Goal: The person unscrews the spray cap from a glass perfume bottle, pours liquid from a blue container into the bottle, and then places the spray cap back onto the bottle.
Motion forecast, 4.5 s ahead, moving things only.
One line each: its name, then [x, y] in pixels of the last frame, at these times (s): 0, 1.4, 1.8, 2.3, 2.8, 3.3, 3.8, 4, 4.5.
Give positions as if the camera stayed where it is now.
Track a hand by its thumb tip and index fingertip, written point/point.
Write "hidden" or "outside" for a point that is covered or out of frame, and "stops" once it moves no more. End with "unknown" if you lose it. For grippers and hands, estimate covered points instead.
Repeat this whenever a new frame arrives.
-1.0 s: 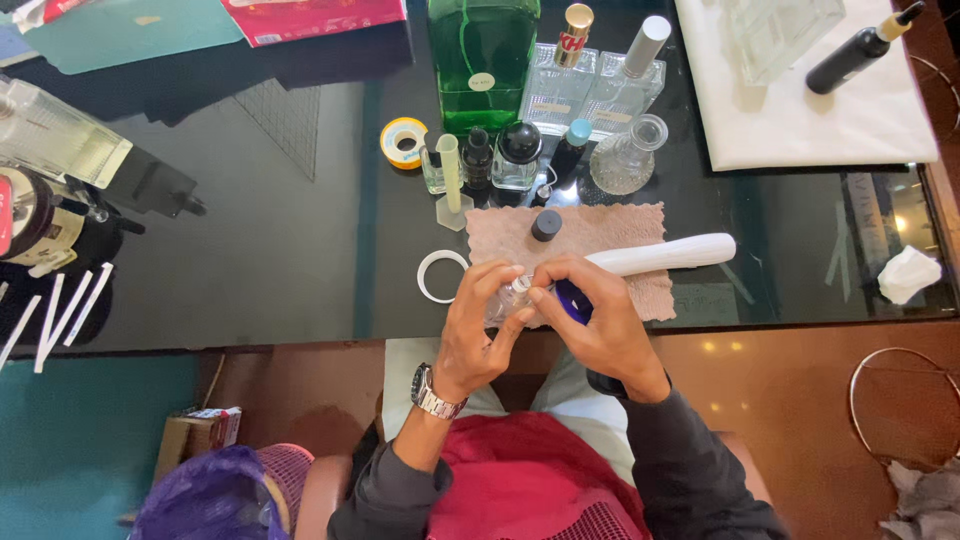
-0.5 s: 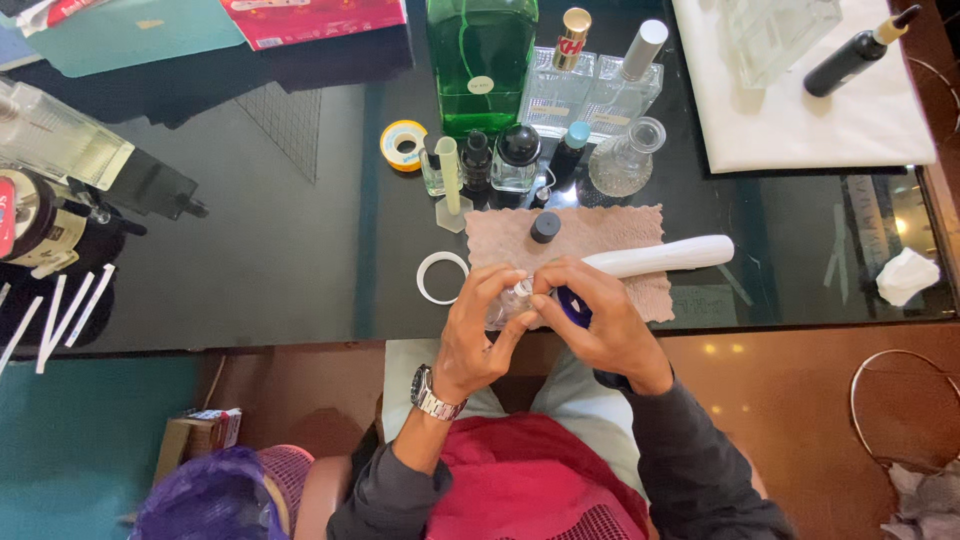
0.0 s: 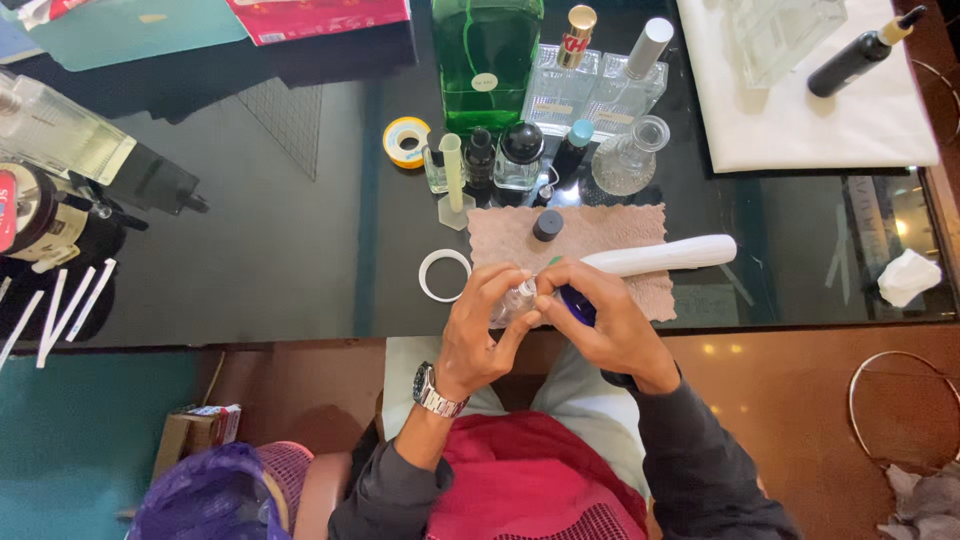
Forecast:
small clear glass perfume bottle: [513, 301] [494, 306] [496, 308] [496, 308] [492, 304] [499, 252] stops
purple spool of thread seal tape: [576, 305] [565, 276] [573, 272] [564, 279] [594, 283] stops
white plastic tape cover ring: [444, 274] [444, 274] [444, 274] [444, 274] [444, 274] [444, 274] [444, 274] [444, 274] [484, 302]
left hand: [537, 311]/[526, 270] [518, 314]/[503, 271] [511, 316]/[503, 267] [514, 322]/[503, 284] [509, 311]/[493, 268] [529, 256]/[507, 218] [531, 270]/[496, 219] [498, 289]/[446, 227] [508, 320]/[478, 271]
right hand: [538, 297]/[538, 299] [519, 286]/[541, 270] [532, 283]/[550, 264] [519, 292]/[540, 270] [554, 287]/[576, 287] [564, 290]/[584, 285] [557, 298]/[583, 270] [557, 300]/[587, 263] [569, 273]/[569, 288]

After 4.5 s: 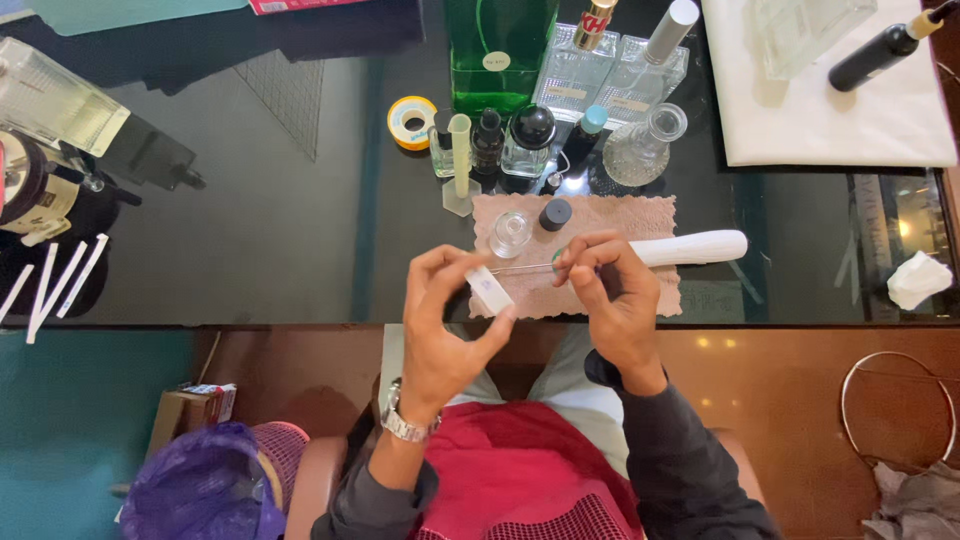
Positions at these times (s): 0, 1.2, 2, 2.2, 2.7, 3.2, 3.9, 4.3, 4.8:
small clear glass perfume bottle: [510, 234] [510, 234] [510, 234] [510, 234] [510, 234] [505, 236] [504, 263] [501, 281] [506, 269]
purple spool of thread seal tape: [605, 278] [514, 286] [441, 247] [434, 234] stops
white plastic tape cover ring: [489, 291] [514, 283] [441, 247] [434, 234] stops
left hand: [513, 311]/[483, 259] [506, 297]/[500, 257] [430, 242]/[419, 226] [422, 234]/[409, 215] [504, 252]/[476, 218] [523, 250]/[491, 207] [511, 277]/[495, 218] [510, 292]/[504, 225] [508, 286]/[495, 223]
right hand: [578, 264]/[577, 280] [535, 284]/[537, 252] [543, 256]/[548, 232] [552, 250]/[555, 228] [582, 247]/[597, 275] [543, 239]/[549, 225] [535, 243]/[549, 234] [521, 255]/[511, 248] [546, 241]/[533, 229]

